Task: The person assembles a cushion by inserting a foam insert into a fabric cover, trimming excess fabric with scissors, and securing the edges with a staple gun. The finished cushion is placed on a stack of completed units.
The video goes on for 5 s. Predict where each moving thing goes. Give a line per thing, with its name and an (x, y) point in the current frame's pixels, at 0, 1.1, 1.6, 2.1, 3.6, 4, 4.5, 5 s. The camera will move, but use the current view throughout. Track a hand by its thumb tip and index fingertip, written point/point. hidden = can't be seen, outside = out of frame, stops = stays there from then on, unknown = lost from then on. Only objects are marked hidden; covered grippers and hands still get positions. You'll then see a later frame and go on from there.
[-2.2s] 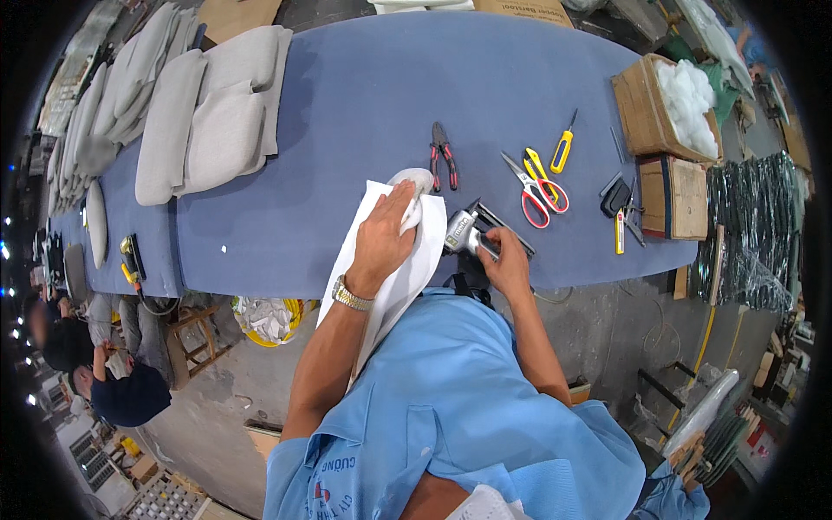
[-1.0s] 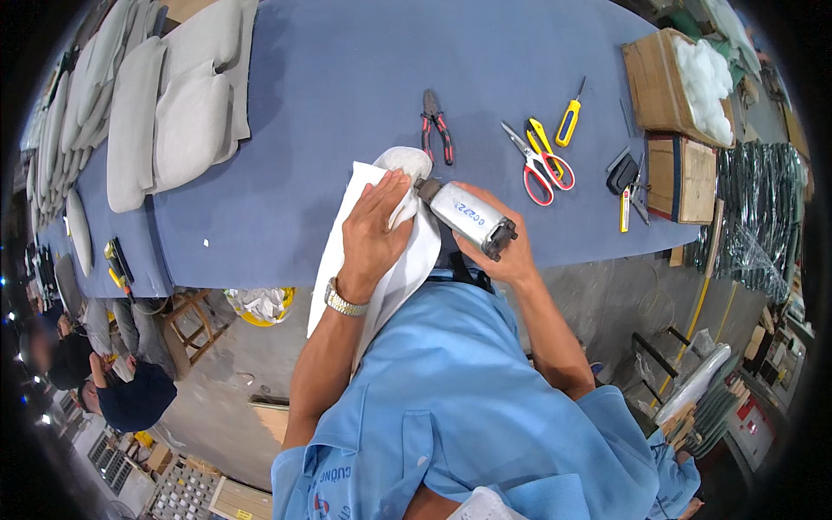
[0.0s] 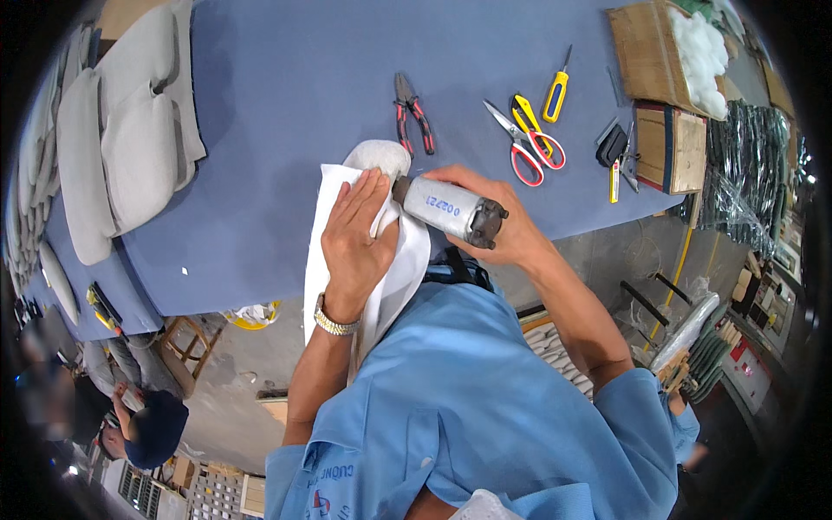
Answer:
gray fabric cushion with white lining: (373, 247) (368, 243) (361, 252) (372, 246) (337, 267) stops
silver pneumatic staple gun: (449, 211) (445, 216) (477, 217) stops
left hand: (385, 216)/(386, 176) (375, 221)/(381, 158) (377, 215)/(363, 160) (388, 211)/(379, 164) (425, 322)/(428, 308) (424, 319)/(423, 304) (419, 318)/(422, 303) (420, 327)/(419, 312)
right hand: (445, 233)/(428, 180) (439, 237)/(430, 180) (466, 230)/(464, 185) (460, 259)/(463, 248) (411, 349)/(426, 336) (401, 350)/(411, 325) (384, 355)/(400, 333) (396, 363)/(414, 349)

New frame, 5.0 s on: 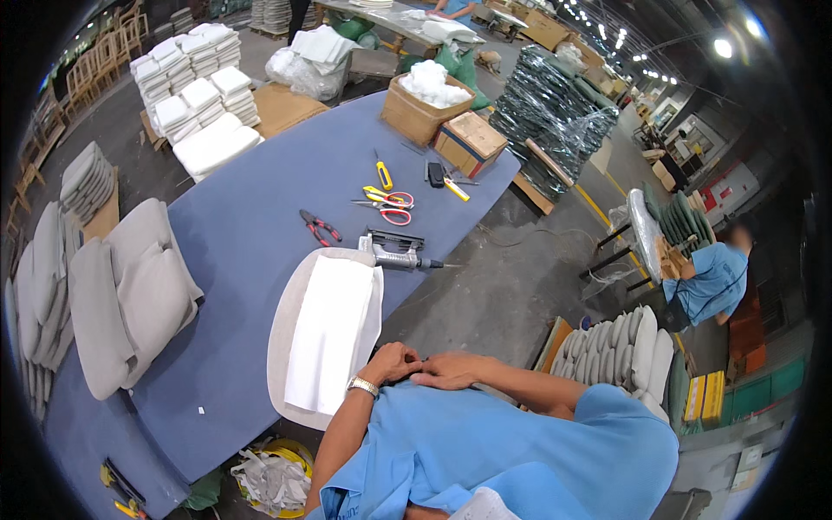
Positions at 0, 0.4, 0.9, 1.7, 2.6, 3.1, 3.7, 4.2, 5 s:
gray fabric cushion with white lining: (324, 335) (324, 335) (324, 335) (329, 337) (295, 340) (277, 327) (280, 297) (277, 291) (294, 290)
red and white handled scissors: (386, 205) (386, 205) (386, 205) (386, 205) (384, 211) (369, 174) stops
left hand: (423, 367)/(415, 362) (418, 370)/(414, 368) (415, 372)/(411, 370) (282, 417)/(274, 413) (272, 427)/(272, 425) (298, 405)/(303, 407) (295, 357)/(304, 347) (308, 364)/(313, 348) (325, 346)/(332, 338)
right hand: (414, 380)/(428, 378) (405, 385)/(412, 381) (393, 396)/(412, 389) (404, 369)/(419, 368) (403, 224)/(397, 207) (375, 188)/(372, 180) (335, 301)/(329, 299) (314, 297)/(310, 297) (327, 308)/(352, 310)

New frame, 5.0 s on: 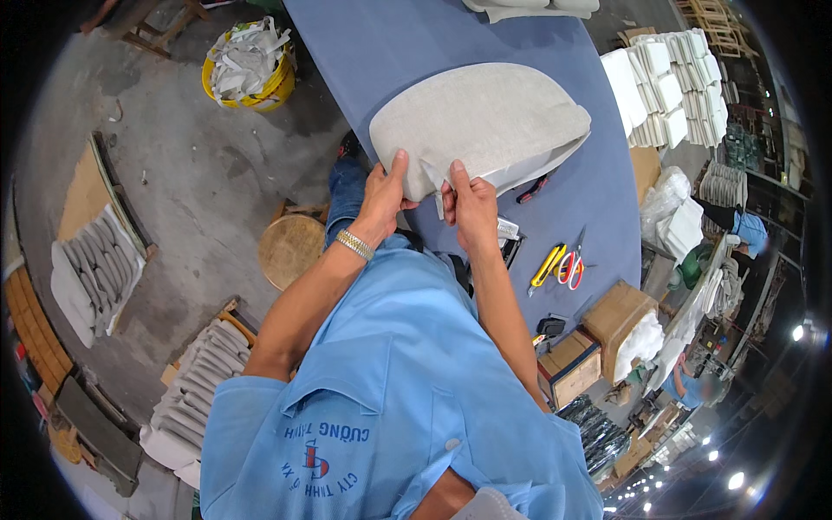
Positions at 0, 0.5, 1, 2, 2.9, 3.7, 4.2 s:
gray fabric cushion with white lining: (480, 130) (495, 139) (498, 136) (500, 132) (501, 130) (502, 118) (496, 99)
left hand: (402, 148)/(406, 161) (407, 162)/(394, 152) (423, 196)/(436, 167) (429, 187)/(425, 144) (432, 189)/(427, 144) (423, 163)/(428, 128) (398, 142)/(385, 108)
right hand: (455, 164)/(442, 195) (452, 160)/(448, 192) (452, 158)/(447, 190) (448, 163)/(450, 194) (445, 168)/(452, 195) (436, 146)/(438, 167) (401, 133)/(398, 139)

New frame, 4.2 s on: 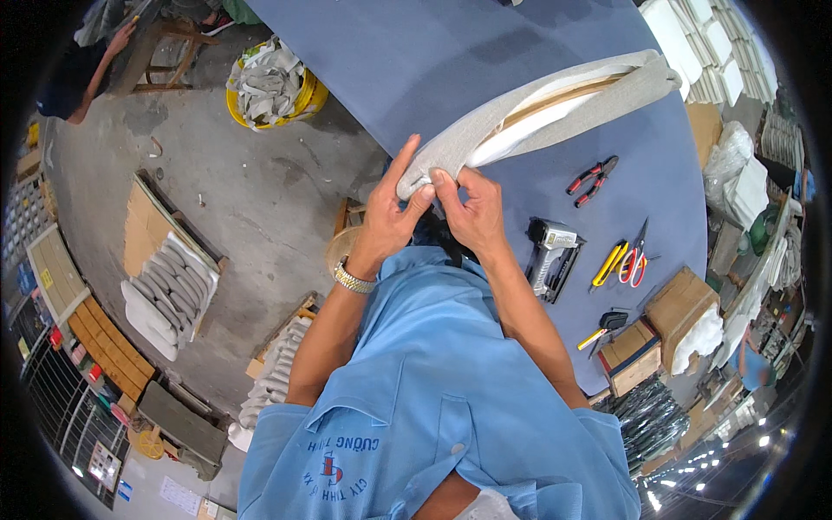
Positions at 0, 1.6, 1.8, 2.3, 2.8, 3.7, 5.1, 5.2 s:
gray fabric cushion with white lining: (536, 114) (542, 163) (541, 159) (542, 158) (543, 155) (543, 152) (502, 210) (509, 211)
silver pneumatic staple gun: (553, 257) (529, 274) (511, 262) (506, 259) (502, 257) (482, 256) (569, 274) (569, 274)
left hand: (435, 186)/(416, 141) (479, 209)/(460, 159) (468, 212)/(460, 160) (461, 223)/(465, 160) (454, 220)/(467, 162) (446, 212)/(458, 159) (352, 268)/(362, 216) (355, 270)/(368, 216)
right hand: (437, 174)/(435, 176) (508, 282)/(522, 258) (492, 275)/(504, 248) (489, 267)/(496, 240) (482, 265)/(492, 243) (467, 268)/(477, 243) (584, 240)/(594, 230) (586, 234)/(593, 232)

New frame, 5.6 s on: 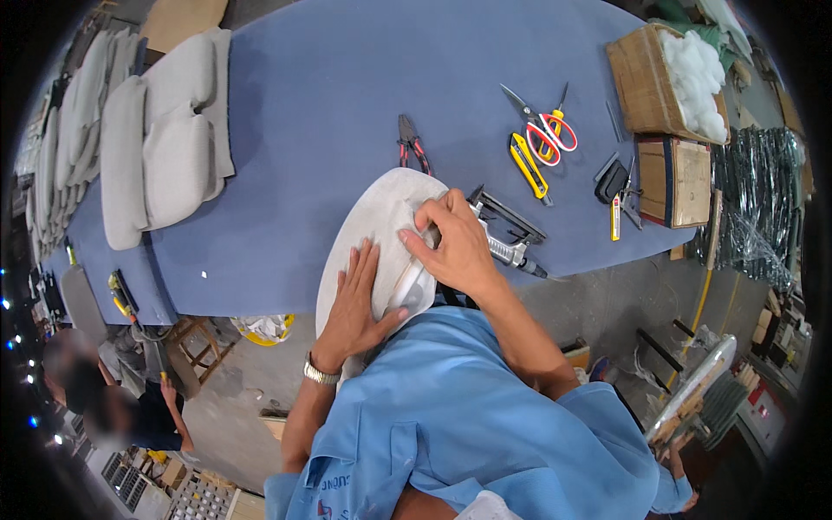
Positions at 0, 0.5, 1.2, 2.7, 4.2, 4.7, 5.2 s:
gray fabric cushion with white lining: (378, 260) (382, 242) (384, 239) (374, 260) (377, 242) (365, 257) (374, 246)
left hand: (401, 311)/(371, 245) (401, 287)/(389, 213) (385, 287)/(397, 209) (395, 158)/(403, 156) (377, 267)/(405, 212) (392, 211)/(388, 170) (408, 222)/(389, 175)
right hand: (403, 237)/(426, 225) (427, 257)/(435, 247) (416, 235)/(422, 250) (412, 221)/(414, 238) (407, 233)/(407, 244) (393, 217)/(387, 231) (452, 250)/(459, 228)

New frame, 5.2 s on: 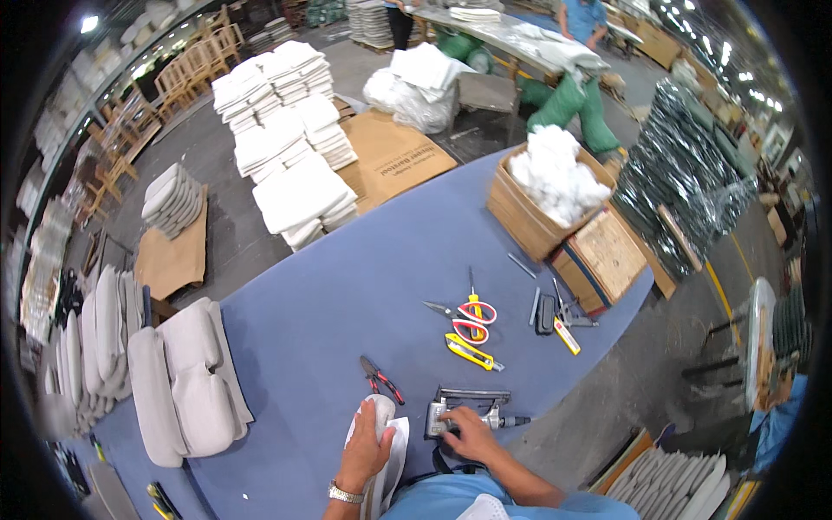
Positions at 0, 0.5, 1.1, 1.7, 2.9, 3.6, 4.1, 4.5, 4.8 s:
silver pneumatic staple gun: (465, 415) (446, 410) (438, 449) (433, 451) (430, 452) (422, 447) (430, 457) stops
left hand: (393, 431)/(367, 402) (400, 433)/(372, 403) (401, 443)/(376, 403) (398, 450)/(379, 403) (394, 454)/(366, 414) stops
right hand: (440, 438)/(438, 420) (456, 430)/(450, 394) (436, 463)/(421, 427) (432, 462)/(415, 426) (426, 465)/(414, 432) (418, 457)/(407, 424) (427, 468)/(413, 435) stops

